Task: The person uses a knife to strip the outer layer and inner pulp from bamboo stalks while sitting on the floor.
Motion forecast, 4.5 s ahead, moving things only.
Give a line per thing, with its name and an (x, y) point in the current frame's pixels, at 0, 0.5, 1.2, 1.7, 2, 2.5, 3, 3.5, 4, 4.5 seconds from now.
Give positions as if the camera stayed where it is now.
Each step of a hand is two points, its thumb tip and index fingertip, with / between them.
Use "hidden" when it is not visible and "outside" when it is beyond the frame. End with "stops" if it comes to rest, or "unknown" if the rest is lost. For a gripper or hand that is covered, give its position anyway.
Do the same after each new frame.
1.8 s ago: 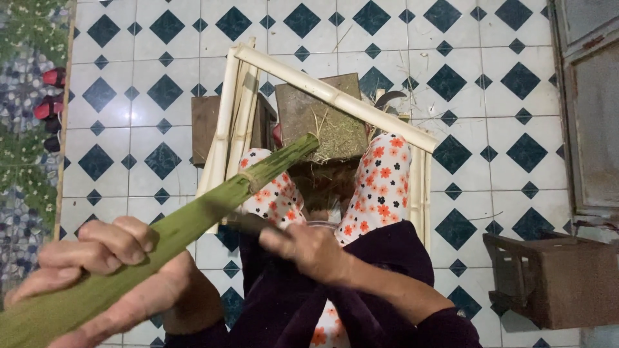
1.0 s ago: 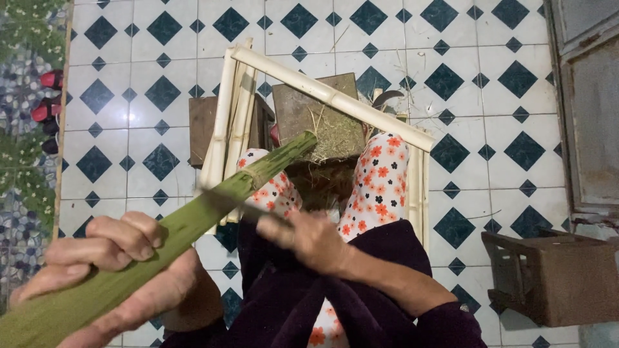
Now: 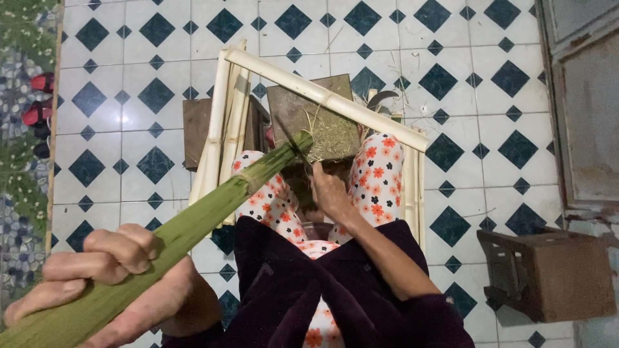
split bamboo strip with green skin: (184, 230) (185, 224) (182, 223) (186, 225) (184, 225) (193, 231) (198, 238) (190, 232) (163, 209) (158, 195)
dark-bladed knife: (299, 153) (314, 154) (307, 156) (311, 150) (308, 150) (310, 141) (301, 138) (260, 180) (307, 155) (313, 150)
left hand: (91, 340)/(83, 288) (87, 331)/(82, 279) (73, 331)/(85, 282) (102, 318)/(89, 288) (99, 311)/(82, 288) (78, 325)/(94, 308) (98, 309)/(100, 317) (63, 335)/(78, 302) (24, 308)/(53, 253) (5, 282)/(39, 233)
right hand: (311, 177)/(311, 178) (322, 173)/(319, 172) (314, 173)/(311, 180) (321, 159)/(315, 188) (319, 152)/(318, 185) (319, 152)/(310, 165) (309, 147)/(305, 145) (293, 191)/(293, 192) (308, 171)/(305, 169) (318, 173)/(318, 169)

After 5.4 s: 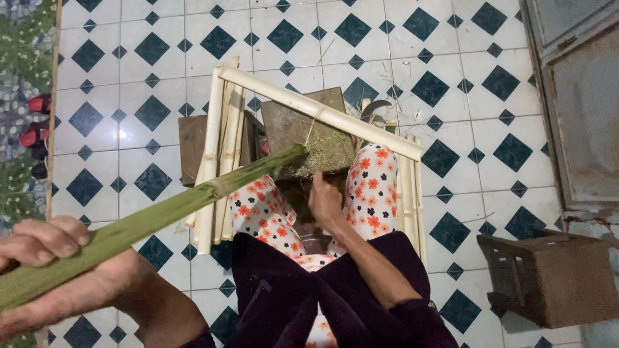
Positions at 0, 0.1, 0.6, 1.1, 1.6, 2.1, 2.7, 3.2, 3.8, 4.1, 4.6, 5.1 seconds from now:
split bamboo strip with green skin: (155, 218) (163, 224) (175, 237) (195, 236) (201, 242) (214, 241) (222, 244) (214, 245) (171, 238) (163, 233) (160, 230) (158, 217)
dark-bladed knife: (312, 164) (290, 179) (307, 163) (261, 194) (274, 188) (284, 189) (295, 183) (292, 178) (302, 155) (273, 177) (300, 163) (307, 159)
left hand: (15, 322)/(36, 262) (16, 344)/(40, 272) outside/(78, 299) outside/(63, 306) outside/(85, 326) (120, 342)/(151, 331) (143, 346)/(178, 347) outside outside/(60, 303) outside/(42, 287) outside/(40, 283) (16, 320)/(42, 269)
right hand: (313, 181)/(312, 189) (300, 187)/(299, 209) (313, 176)/(310, 188) (283, 206)/(277, 198) (290, 199)/(284, 194) (299, 198)/(294, 188) (312, 200)/(304, 186) (309, 190)/(303, 178) (310, 180)/(311, 176) (289, 193)/(290, 188) (302, 186)/(303, 193) (310, 186)/(313, 182)

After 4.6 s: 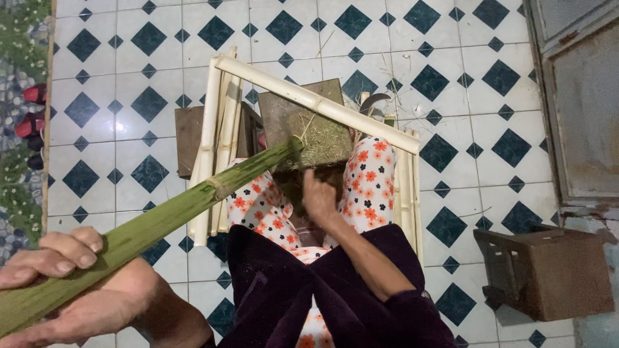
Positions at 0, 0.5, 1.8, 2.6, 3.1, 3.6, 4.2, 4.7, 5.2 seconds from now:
split bamboo strip with green skin: (160, 222) (158, 209) (173, 204) (184, 218) (155, 213) (299, 157) (413, 120) (318, 51) (117, 201)
dark-bladed knife: (301, 158) (308, 153) (240, 174) (255, 181) (320, 152) (421, 176) (510, 144) (394, 69) (334, 73)
left hand: (13, 347)/(39, 273) (14, 310)/(41, 260) (72, 312)/(91, 233) (77, 326)/(98, 250) outside/(31, 255) (150, 176)/(173, 175) (278, 125)/(308, 137) (277, 122)/(257, 43) (129, 140)/(145, 170)
right hand: (303, 180)/(303, 187) (310, 181)/(314, 177) (262, 199)/(260, 193) (278, 201)/(274, 188) (314, 177)/(312, 171) (396, 189)/(387, 186) (518, 140)/(493, 148) (308, 119)/(301, 114) (323, 131)/(312, 136)

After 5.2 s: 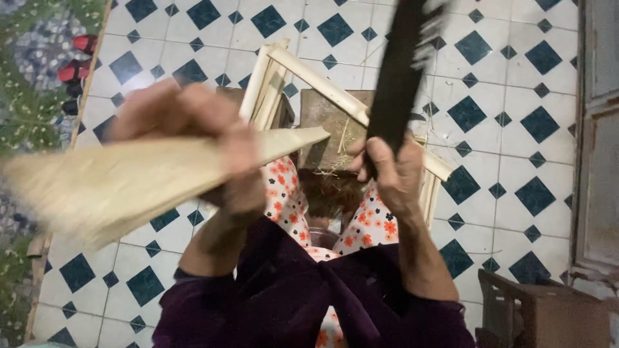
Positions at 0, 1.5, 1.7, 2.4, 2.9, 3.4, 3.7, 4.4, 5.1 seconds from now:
split bamboo strip with green skin: (193, 166) (218, 207) (213, 210) (201, 207) (208, 211) (205, 217) (192, 206) (202, 178) (204, 179)
dark-bladed knife: (397, 87) (307, 155) (313, 159) (262, 178) (295, 173) (194, 248) (335, 151) (316, 155) (325, 152)
left hand: (214, 111)/(229, 143) (93, 321)/(115, 249) (103, 324)/(97, 228) (74, 312)/(5, 231) (80, 296)/(29, 209) (37, 235)/(77, 248) (54, 147)/(7, 241) (68, 260)/(72, 181) (64, 293)/(74, 181)
right hand: (372, 140)/(359, 143) (318, 182)/(319, 174) (329, 183)/(324, 170) (292, 207)/(283, 190) (321, 205)/(312, 185) (277, 244)/(264, 227) (339, 171)/(336, 168) (321, 170)/(317, 169) (328, 180)/(329, 167)

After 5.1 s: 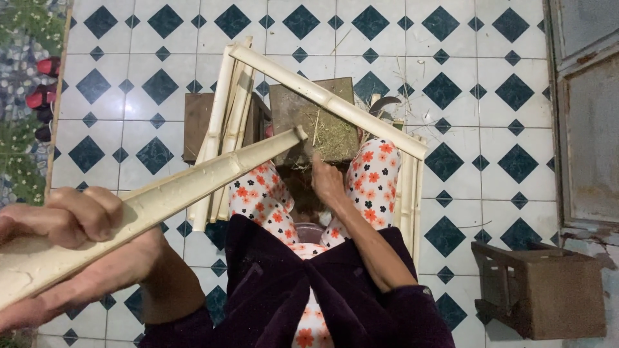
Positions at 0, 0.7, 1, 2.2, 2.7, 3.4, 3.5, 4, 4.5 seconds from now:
split bamboo strip with green skin: (169, 196) (172, 196) (176, 195) (184, 200) stops
dark-bladed knife: (309, 148) (259, 173) (257, 166) (251, 185) (261, 173) (315, 145) (316, 140) (311, 147) (313, 140)
left hand: (28, 335)/(25, 218) (24, 326)/(23, 220) (29, 312)/(19, 213) (78, 323)/(102, 240) (80, 325)/(80, 230) (72, 340)/(69, 239) (72, 339)/(79, 235) (63, 325)/(59, 228) (67, 331)/(74, 238)
right hand: (314, 176)/(314, 163) (287, 191)/(281, 196) (285, 186)/(285, 185) (290, 197)/(289, 200) (292, 195)/(292, 192) (322, 161)/(319, 164) (325, 156)/(322, 167) (323, 163)/(316, 142) (321, 154)/(319, 156)

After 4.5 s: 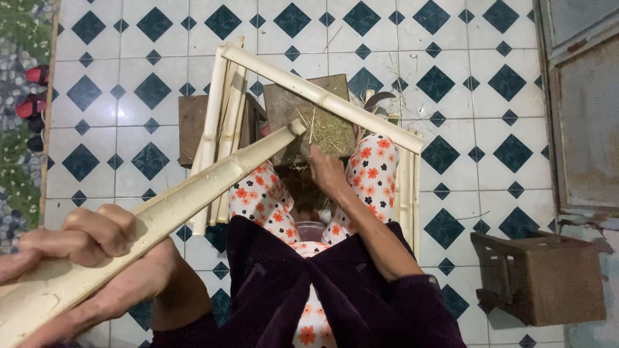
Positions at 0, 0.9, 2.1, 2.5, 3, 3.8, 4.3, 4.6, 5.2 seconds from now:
dark-bladed knife: (305, 138) (308, 141) (216, 183) (302, 144) (286, 150) (300, 145) (308, 138) (310, 134) (305, 145)
left hand: (51, 341)/(57, 246) (31, 327)/(65, 266) (20, 288)/(39, 256) (16, 297)/(46, 258) (17, 310)/(45, 264) (19, 323)/(38, 272) (24, 330)/(37, 279) (37, 332)/(35, 285) (34, 330)/(77, 286)
right hand: (313, 152)/(311, 154) (318, 153)/(317, 174) (264, 196)/(257, 198) (319, 166)/(312, 152) (295, 162)/(295, 166) (307, 157)/(305, 151) (317, 153)/(314, 150) (325, 143)/(323, 164) (311, 158)/(311, 158)

